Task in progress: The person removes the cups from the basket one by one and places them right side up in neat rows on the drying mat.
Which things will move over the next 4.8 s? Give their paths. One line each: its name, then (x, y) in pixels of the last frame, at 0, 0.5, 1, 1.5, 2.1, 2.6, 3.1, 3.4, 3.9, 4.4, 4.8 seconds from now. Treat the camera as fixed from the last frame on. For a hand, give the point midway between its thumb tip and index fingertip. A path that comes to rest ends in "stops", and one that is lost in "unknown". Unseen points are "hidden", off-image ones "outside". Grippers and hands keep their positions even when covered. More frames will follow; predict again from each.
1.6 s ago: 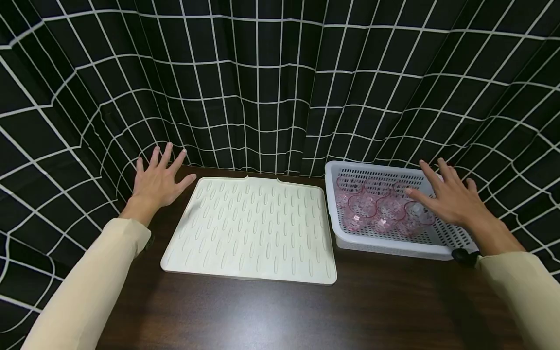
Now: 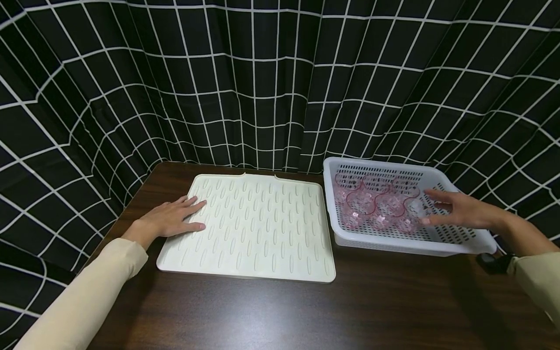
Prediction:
clear pink cup: (415, 215) (415, 215) (415, 215) (414, 215) (417, 214) (425, 201) (413, 185) (393, 181) (351, 189) (315, 210) (307, 229)
right hand: (429, 203) (427, 201) (424, 203) (422, 207) (425, 208) (438, 192) (426, 178) (407, 176) (363, 184) (325, 208) (314, 225)

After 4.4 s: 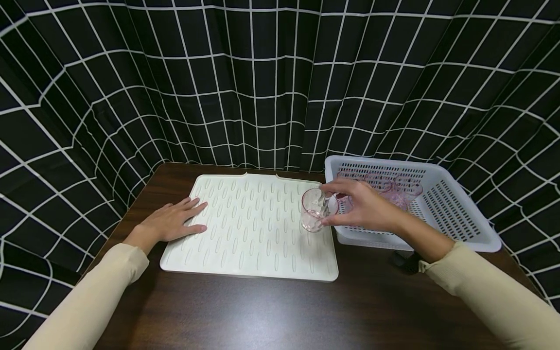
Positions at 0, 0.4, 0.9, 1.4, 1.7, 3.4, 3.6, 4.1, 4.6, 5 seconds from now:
clear pink cup: (317, 209) (309, 228) (303, 237) stops
right hand: (327, 207) (315, 224) (310, 234) (310, 235) (319, 215) (418, 177) (416, 181) stops

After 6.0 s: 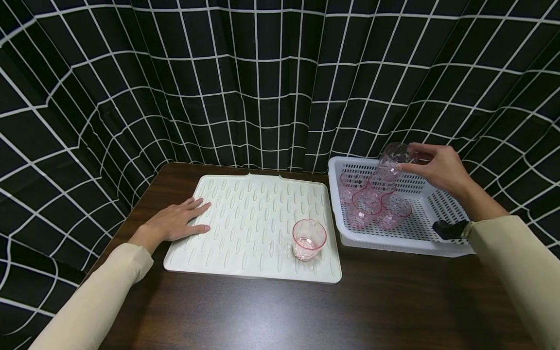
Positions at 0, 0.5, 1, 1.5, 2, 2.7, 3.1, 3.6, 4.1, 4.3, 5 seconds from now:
clear pink cup: (394, 161) (352, 163) (324, 168) (309, 179) (303, 181) (299, 187) (300, 194) (301, 196) (308, 196) stops
right hand: (408, 155) (366, 157) (336, 164) (317, 173) (311, 183) (306, 180) (308, 185) (306, 186) (320, 167) (334, 161) (380, 179)

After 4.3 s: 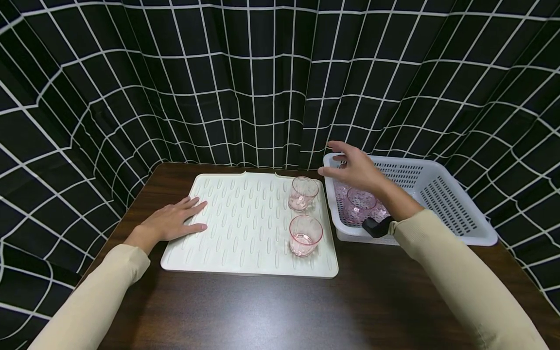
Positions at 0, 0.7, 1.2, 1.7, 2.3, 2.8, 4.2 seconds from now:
clear pink cup: (388, 204) (388, 204) (388, 204) (388, 204) (388, 204) (387, 202) (393, 193)
right hand: (328, 158) (374, 175) (388, 192) (394, 196) (394, 197) (392, 199) (397, 187)

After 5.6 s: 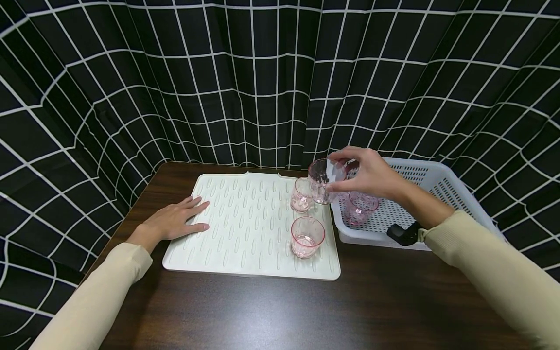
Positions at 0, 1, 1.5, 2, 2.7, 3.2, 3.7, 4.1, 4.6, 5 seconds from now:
clear pink cup: (324, 181) (262, 228) (256, 237) stops
right hand: (334, 174) (266, 223) (260, 231) (257, 232) (272, 206) (343, 156) (379, 159) (388, 170) (384, 179) (383, 181)

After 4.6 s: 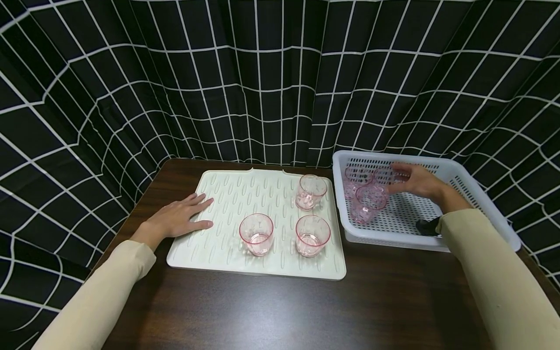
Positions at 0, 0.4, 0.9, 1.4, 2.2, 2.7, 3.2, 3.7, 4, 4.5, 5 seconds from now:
clear pink cup: (385, 181) (385, 180) (385, 177) (389, 160) (324, 157) (288, 164) (274, 176) (268, 184) (265, 189) stops
right hand: (392, 177) (392, 179) (396, 169) (399, 153) (336, 151) (296, 157) (280, 168) (272, 177) (271, 180) (271, 182) (280, 168)

